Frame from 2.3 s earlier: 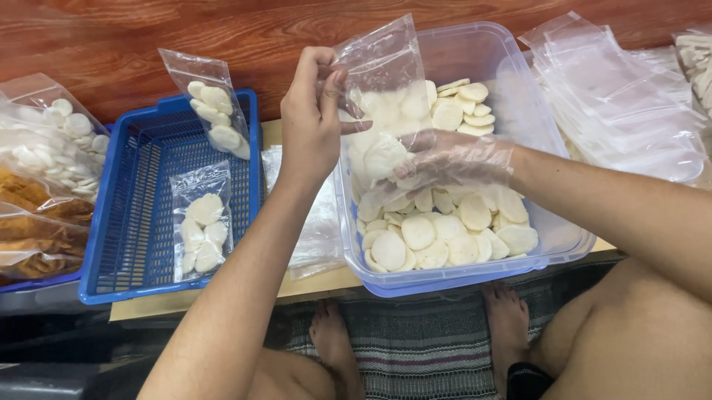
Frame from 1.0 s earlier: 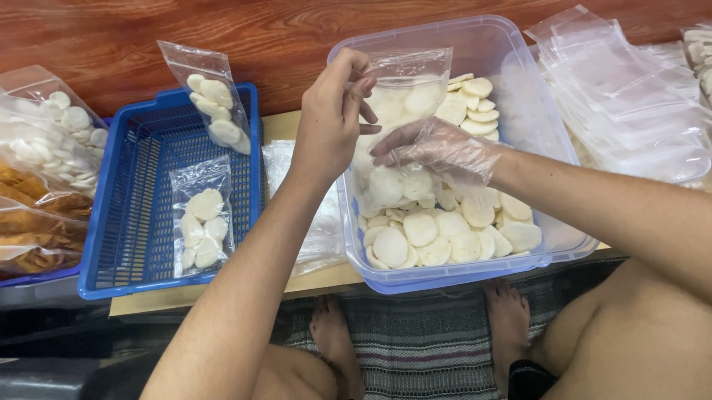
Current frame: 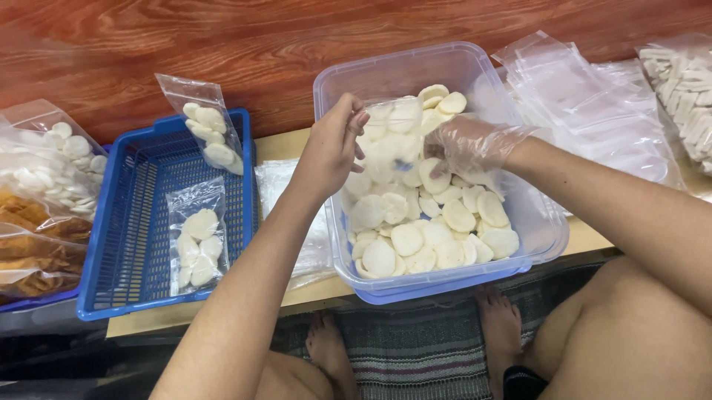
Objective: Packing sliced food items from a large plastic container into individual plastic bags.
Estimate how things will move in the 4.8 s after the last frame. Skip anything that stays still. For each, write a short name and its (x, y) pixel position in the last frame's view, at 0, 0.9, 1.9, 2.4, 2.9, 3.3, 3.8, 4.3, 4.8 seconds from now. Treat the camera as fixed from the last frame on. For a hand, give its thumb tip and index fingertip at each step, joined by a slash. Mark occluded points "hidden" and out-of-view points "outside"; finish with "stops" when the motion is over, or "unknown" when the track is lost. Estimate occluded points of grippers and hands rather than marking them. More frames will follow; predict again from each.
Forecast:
clear zip bag: (384, 164) (393, 167) (387, 164) (397, 148) (397, 144) (389, 143) (395, 152) (394, 156) (368, 147)
left hand: (366, 112)/(368, 120) (383, 115)/(387, 120) (381, 113)/(382, 124) (364, 92)/(375, 101) (364, 97)/(369, 107) (387, 113)/(353, 57) (387, 121)/(375, 85) (377, 118)/(370, 117) (335, 97)/(336, 119)
right hand: (436, 181)/(430, 158) (416, 73)/(412, 51) (405, 106)/(408, 101) (391, 168)/(377, 149) (402, 175)/(404, 180) (399, 166)/(399, 170) (404, 183)/(401, 181) (407, 193)/(405, 184) (428, 165)/(424, 150)

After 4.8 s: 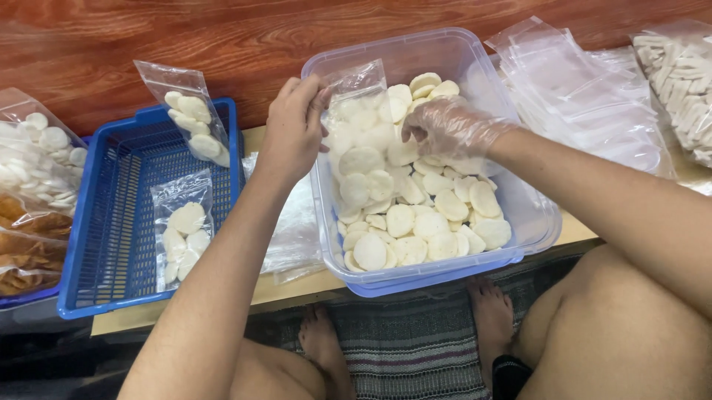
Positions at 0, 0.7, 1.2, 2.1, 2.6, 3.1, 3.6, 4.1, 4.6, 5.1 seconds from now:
clear zip bag: (360, 139) (368, 148) (371, 155) (377, 139) (371, 108) (369, 115) (372, 113) (376, 120) (383, 128) (385, 132)
white oval food slice: hidden (404, 84) (386, 66) hidden hidden hidden hidden hidden hidden hidden
left hand: (326, 87)/(327, 110) (347, 97)/(344, 112) (363, 107)/(358, 107) (348, 90)/(351, 100) (357, 120)/(352, 102) (356, 145)/(358, 116) (351, 128)/(346, 110) (349, 123)/(354, 113) (360, 120)/(360, 116) (363, 122)/(360, 123)
right hand: (421, 158)/(417, 142) (412, 80)/(405, 71) (395, 61)/(397, 41) (403, 165)/(373, 126) (394, 142)/(392, 133) (385, 137)/(380, 135) (391, 144)/(386, 129) (398, 162)/(386, 140) (386, 165)/(369, 123) (387, 183)/(369, 136)

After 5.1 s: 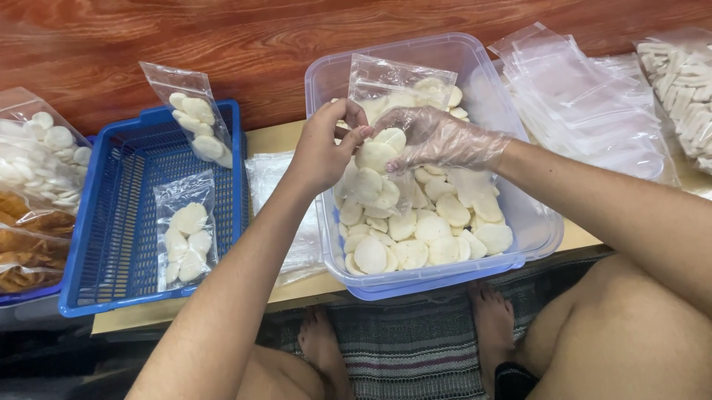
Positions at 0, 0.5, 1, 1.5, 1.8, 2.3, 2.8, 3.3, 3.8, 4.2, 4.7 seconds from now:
clear zip bag: (389, 136) (387, 137) (388, 135) (394, 127) (388, 129) (384, 118) (382, 118) (380, 118) (390, 119) stops
left hand: (368, 125)/(365, 127) (366, 124)/(365, 127) (364, 123)/(363, 123) (390, 164)/(361, 96) (380, 157)/(361, 132) (377, 139)/(357, 129) (378, 139)/(366, 130) (373, 132)/(364, 126) (380, 137)/(373, 131) stops
right hand: (390, 187)/(373, 140) (393, 184)/(377, 145) (395, 175)/(371, 144) (398, 159)/(387, 145) (399, 153)/(385, 132) (392, 136)/(379, 128) (400, 140)/(387, 127) (401, 143)/(391, 136) (387, 119)/(374, 123) (384, 131)/(386, 129) (398, 123)/(399, 121)

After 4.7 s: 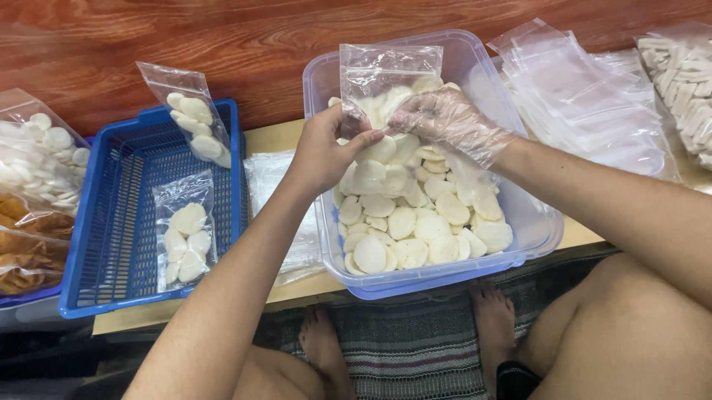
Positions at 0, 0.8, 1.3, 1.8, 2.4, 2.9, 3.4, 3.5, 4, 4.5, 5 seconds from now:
clear zip bag: (387, 122) (386, 140) (382, 149) (380, 151) (376, 152) (377, 153) (385, 154) stops
white round food slice: hidden hidden hidden hidden hidden hidden hidden hidden (412, 47) (379, 111) (379, 120)
white oval food slice: hidden hidden hidden hidden hidden hidden hidden hidden (439, 18) (397, 66) (396, 74)
left hand: (379, 136)/(368, 132) (376, 119)/(370, 84) (376, 113)/(362, 85) (371, 111)/(359, 102) (377, 114)/(362, 92) (365, 103)/(351, 103) (384, 121)/(367, 123) (386, 123)/(369, 122) (389, 130)/(370, 118) (394, 130)/(373, 121) (398, 134)/(377, 96)
right hand: (398, 123)/(398, 120) (398, 159)/(385, 147) (424, 169)/(394, 150) (450, 176)/(426, 157) (435, 177)/(434, 157) (423, 177)/(424, 155) (422, 165)/(429, 154) (426, 160)/(429, 146) (432, 45)/(426, 45) (396, 94)/(392, 96) (390, 104)/(385, 108)

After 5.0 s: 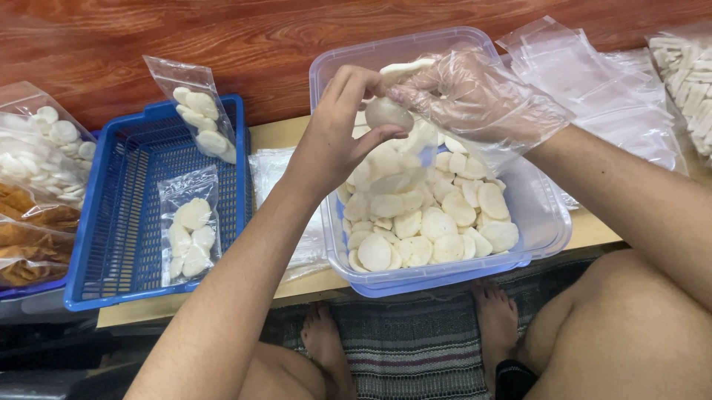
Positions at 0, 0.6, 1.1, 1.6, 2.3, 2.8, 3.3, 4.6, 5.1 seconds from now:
white round food slice: (388, 116) (397, 130) (389, 156) (385, 170) (382, 164) stops
white oval food slice: (407, 69) (411, 61) (412, 55) (412, 49) (399, 84) (402, 87) (406, 103) (409, 137) (407, 145)
left hand: (408, 131)/(388, 91) (407, 146)/(391, 104) (408, 155)/(393, 137) (403, 154)/(389, 142) (398, 153)/(373, 132) (394, 154)/(389, 73) (399, 140)/(370, 126) (391, 137)/(387, 129) (393, 143)/(385, 132)
right hand: (400, 100)/(395, 104) (398, 102)/(400, 98) (409, 82)/(398, 82) (412, 78)/(401, 83) (412, 85)/(401, 77) (422, 88)/(416, 75) (402, 108)/(397, 79) (400, 131)/(412, 114) (395, 126)/(403, 109)

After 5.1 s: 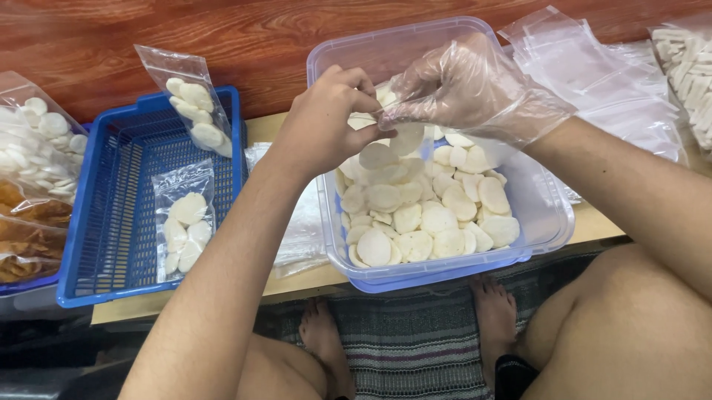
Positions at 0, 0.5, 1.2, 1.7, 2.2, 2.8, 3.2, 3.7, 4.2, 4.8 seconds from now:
clear zip bag: (396, 156) (395, 159) (398, 153) (393, 132) (393, 137) (377, 152) (376, 155) (384, 153) (383, 152) (377, 152)
pair of white food slices: hidden hidden hidden hidden hidden hidden hidden hidden (436, 94) (396, 64)
left hand: (392, 135)/(384, 124) (387, 137)/(385, 123) (391, 128)/(370, 49) (399, 132)/(393, 123) (395, 115)/(381, 43) (371, 109)/(350, 96) (376, 124)/(361, 101) (385, 125)/(360, 113) (387, 126)/(366, 114) (376, 118)/(362, 107)
right hand: (394, 118)/(402, 100) (391, 128)/(401, 128) (406, 134)/(404, 128) (412, 101)/(419, 34) (420, 128)/(415, 96) (438, 113)/(429, 110) (452, 126)/(442, 104) (443, 145)/(428, 113) (434, 106)/(429, 86) (396, 67)/(397, 33)

